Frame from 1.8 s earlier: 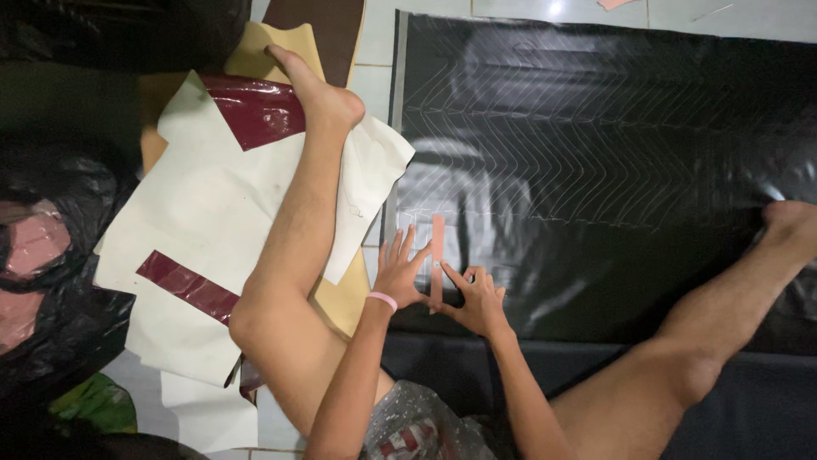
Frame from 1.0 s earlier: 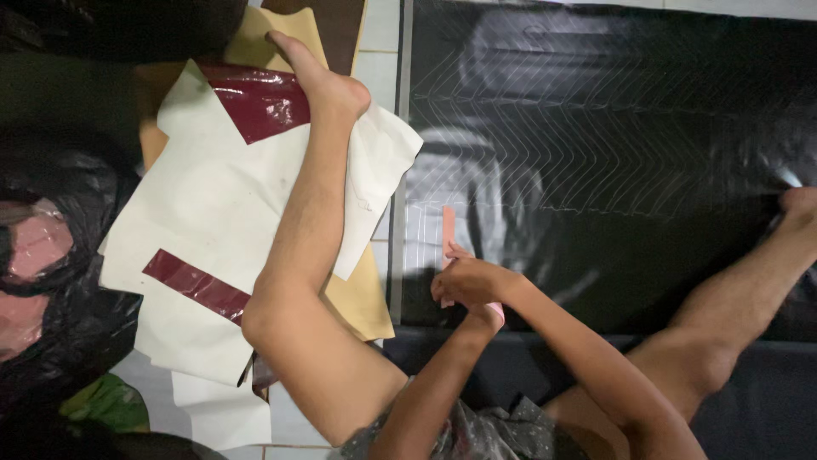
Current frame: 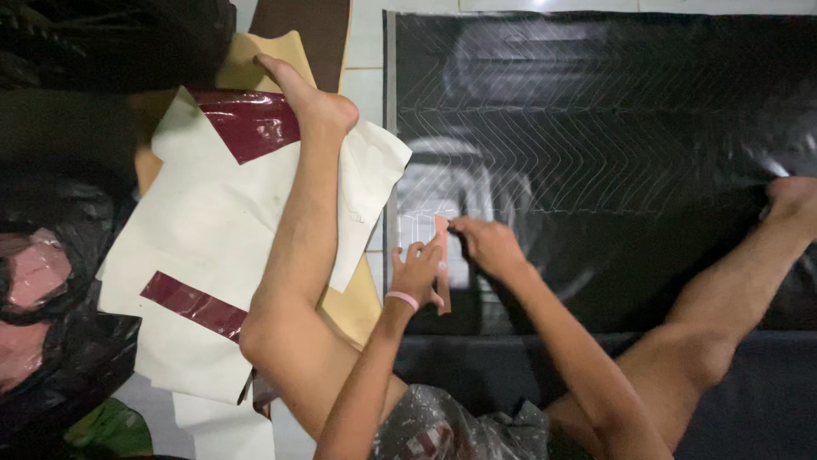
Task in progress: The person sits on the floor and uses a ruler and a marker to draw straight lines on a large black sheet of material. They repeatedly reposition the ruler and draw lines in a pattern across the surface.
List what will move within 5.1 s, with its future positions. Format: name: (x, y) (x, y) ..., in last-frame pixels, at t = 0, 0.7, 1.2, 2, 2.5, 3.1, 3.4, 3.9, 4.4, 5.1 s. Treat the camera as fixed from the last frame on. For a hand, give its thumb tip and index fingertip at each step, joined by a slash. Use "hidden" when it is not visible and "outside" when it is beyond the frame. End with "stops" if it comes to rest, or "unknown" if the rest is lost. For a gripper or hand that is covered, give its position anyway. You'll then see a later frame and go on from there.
pink strip ruler template: (443, 263) (448, 263) (446, 262) (459, 260) (456, 260) (455, 259) (455, 254) (443, 242) (449, 238) (453, 253)
marker pen: (452, 225) (463, 285) (456, 255) hidden hidden hidden hidden hidden (452, 204) (462, 243)
left hand: (440, 307)/(442, 253) (445, 305)/(445, 252) (445, 307)/(446, 247) (453, 295)/(452, 237) (451, 295)/(449, 237) (448, 288)/(447, 240) (466, 230)/(442, 196) (248, 52)/(267, 65) (466, 231)/(456, 216) (453, 294)/(447, 244)
right hand: (464, 232)/(454, 228) (483, 294)/(467, 284) (471, 262)/(464, 258) (462, 307)/(469, 266) (463, 307)/(466, 266) (462, 299)/(467, 263) (470, 255)/(462, 249) (463, 282)/(452, 269) (458, 205)/(452, 202) (484, 312)/(466, 296)

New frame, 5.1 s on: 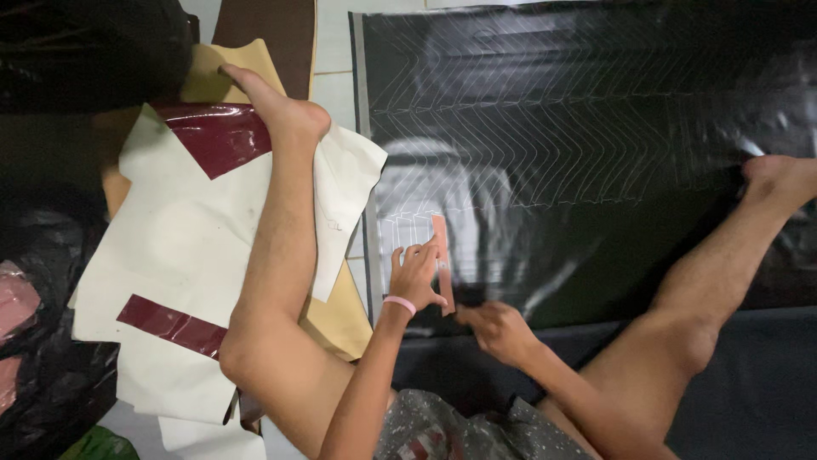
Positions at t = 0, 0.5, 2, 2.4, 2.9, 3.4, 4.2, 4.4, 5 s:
pink strip ruler template: (444, 263) (447, 264) (450, 265) (448, 264) (448, 264) (447, 248) (450, 248) (450, 243) (445, 267)
marker pen: (453, 254) (462, 282) hidden hidden hidden hidden (454, 221) (466, 224) (459, 320)
left hand: (446, 305)/(438, 255) (446, 306)/(441, 237) (446, 300)/(444, 246) (442, 301)/(441, 246) (445, 308)/(438, 250) (475, 278)/(464, 271) (475, 267)/(469, 260) (463, 274)/(460, 264) (449, 307)/(444, 245)
right hand: (478, 323)/(458, 307) (482, 295)/(468, 285) (457, 315)/(459, 273) (455, 316)/(456, 273) (455, 315)/(459, 274) (455, 304)/(452, 299) (461, 217)/(455, 216) (474, 222)/(468, 221) (484, 332)/(463, 322)

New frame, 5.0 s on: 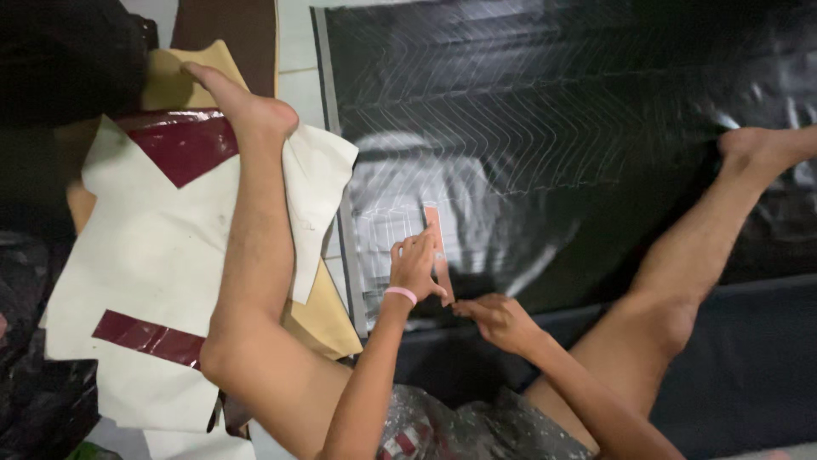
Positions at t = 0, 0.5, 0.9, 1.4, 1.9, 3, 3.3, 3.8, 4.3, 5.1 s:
pink strip ruler template: (439, 257) (442, 255) (444, 254) (451, 255) (449, 253) (444, 239) (452, 246) (450, 233) (452, 257) (451, 267)
marker pen: (456, 308) (448, 256) (451, 254) hidden hidden hidden hidden (462, 211) (475, 315) (488, 267)
left hand: (446, 297)/(436, 235) (444, 298)/(433, 223) (446, 300)/(436, 225) (452, 290)/(438, 230) (447, 290)/(442, 233) (481, 270)/(470, 254) (480, 275)/(469, 252) (467, 262)/(461, 254) (457, 299)/(447, 240) (457, 313)/(450, 249)
right hand: (482, 318)/(460, 309) (463, 258)/(454, 254) (468, 256)/(460, 251) (462, 306)/(460, 258) (457, 304)/(459, 256) (459, 292)/(455, 281) (464, 279)/(453, 275) (469, 209)/(463, 210) (494, 325)/(477, 316) (497, 264)/(489, 262)

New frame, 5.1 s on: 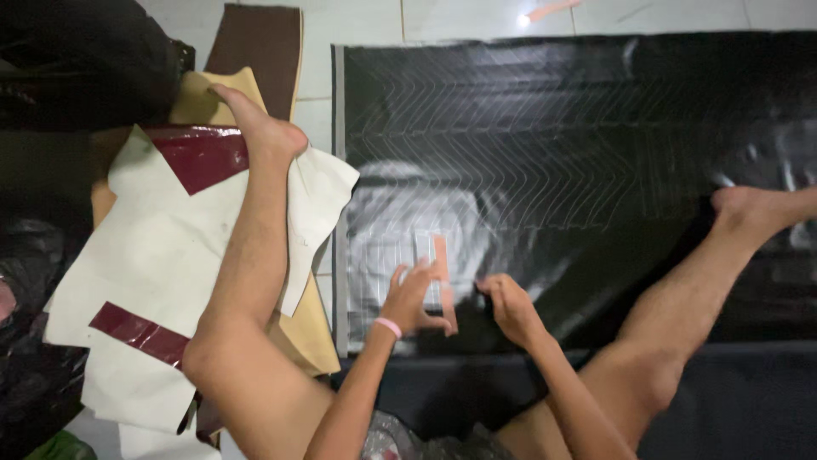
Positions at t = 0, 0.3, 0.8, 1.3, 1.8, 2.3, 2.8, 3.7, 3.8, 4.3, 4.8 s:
pink strip ruler template: (446, 284) (454, 281) (452, 278) (453, 281) (453, 262) (446, 256) (453, 271) (461, 277) (461, 278) (464, 274) (463, 280)
marker pen: (481, 285) hidden hidden hidden hidden hidden (469, 219) (470, 235) (474, 268) (489, 315) (473, 285)
left hand: (452, 330)/(445, 266) (454, 317)/(445, 264) (453, 314)/(445, 263) (456, 319)/(447, 265) (485, 294)/(478, 282) (482, 296)/(477, 278) (471, 290)/(471, 271) (460, 318)/(459, 276) (462, 319)/(458, 269) (467, 313)/(461, 250) (463, 318)/(462, 261)
right hand: (491, 283)/(483, 281) (468, 330)/(466, 280) (463, 332)/(463, 281) (462, 335)/(463, 284) (508, 241)/(504, 237) (456, 311)/(454, 301) (464, 235)/(453, 232) (484, 242)/(475, 236) (488, 276)/(473, 264) (508, 326)/(489, 312) (489, 286)/(478, 282)

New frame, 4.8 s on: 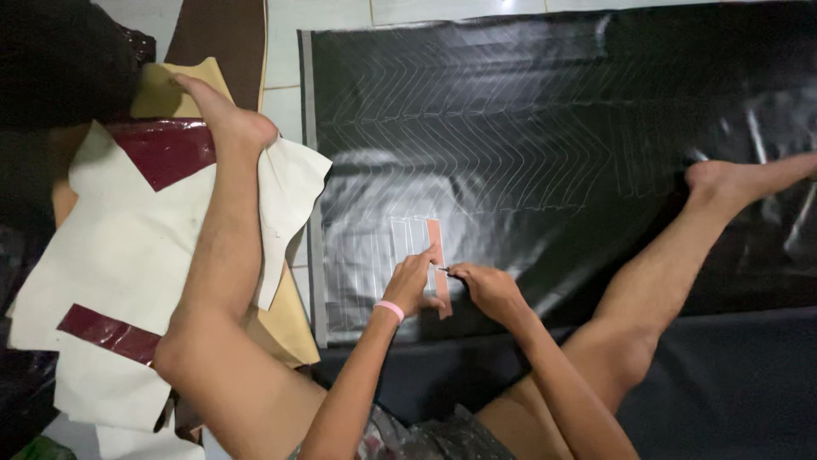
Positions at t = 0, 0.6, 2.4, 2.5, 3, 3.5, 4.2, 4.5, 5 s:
pink strip ruler template: (439, 267) (449, 263) (448, 245) (447, 247) (454, 254) (453, 248) (460, 260) (458, 264) (469, 263)
marker pen: (448, 271) hidden hidden hidden hidden (460, 218) (488, 277) (472, 258) (543, 281)
left hand: (441, 305)/(437, 247) (447, 298)/(434, 245) (478, 279)/(476, 269) (473, 279)/(479, 266) (481, 270)/(468, 258) (458, 286)/(453, 254) (466, 297)/(452, 236) (467, 304)/(452, 246) (463, 294)/(451, 245)
right hand: (464, 271)/(453, 268) (463, 310)/(458, 263) (461, 289)/(448, 282) (462, 303)/(454, 298) (459, 220)/(450, 219) (473, 228)/(463, 223) (504, 286)/(487, 279) (493, 256)/(484, 256) (481, 313)/(477, 265)

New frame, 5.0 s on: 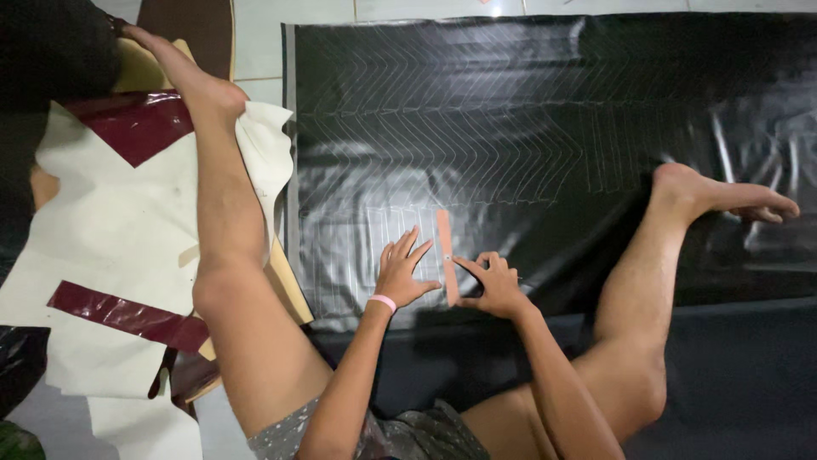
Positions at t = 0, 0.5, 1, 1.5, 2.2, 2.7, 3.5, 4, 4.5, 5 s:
pink strip ruler template: (448, 258) (441, 251) (442, 248) (442, 235) (451, 256) (443, 236) (441, 249) stops
marker pen: (518, 277) (513, 270) (511, 265) hidden hidden (452, 209) (466, 272) (467, 246) hidden hidden
left hand: (441, 287)/(432, 240) (440, 284)/(433, 235) (441, 282)/(434, 234) (461, 257)/(448, 243) (485, 278)/(470, 260) (456, 270)/(450, 250) (445, 288)/(435, 236) (447, 292)/(438, 234) (445, 280)/(437, 232) (446, 286)/(437, 236)
right hand: (458, 307)/(456, 260) (453, 300)/(451, 254) (453, 296)/(450, 251) (475, 241)/(480, 221) (456, 254)/(452, 250) (461, 205)/(455, 205) (479, 277)/(466, 267) (479, 249)/(472, 250) (461, 296)/(459, 254) (455, 297)/(455, 257)

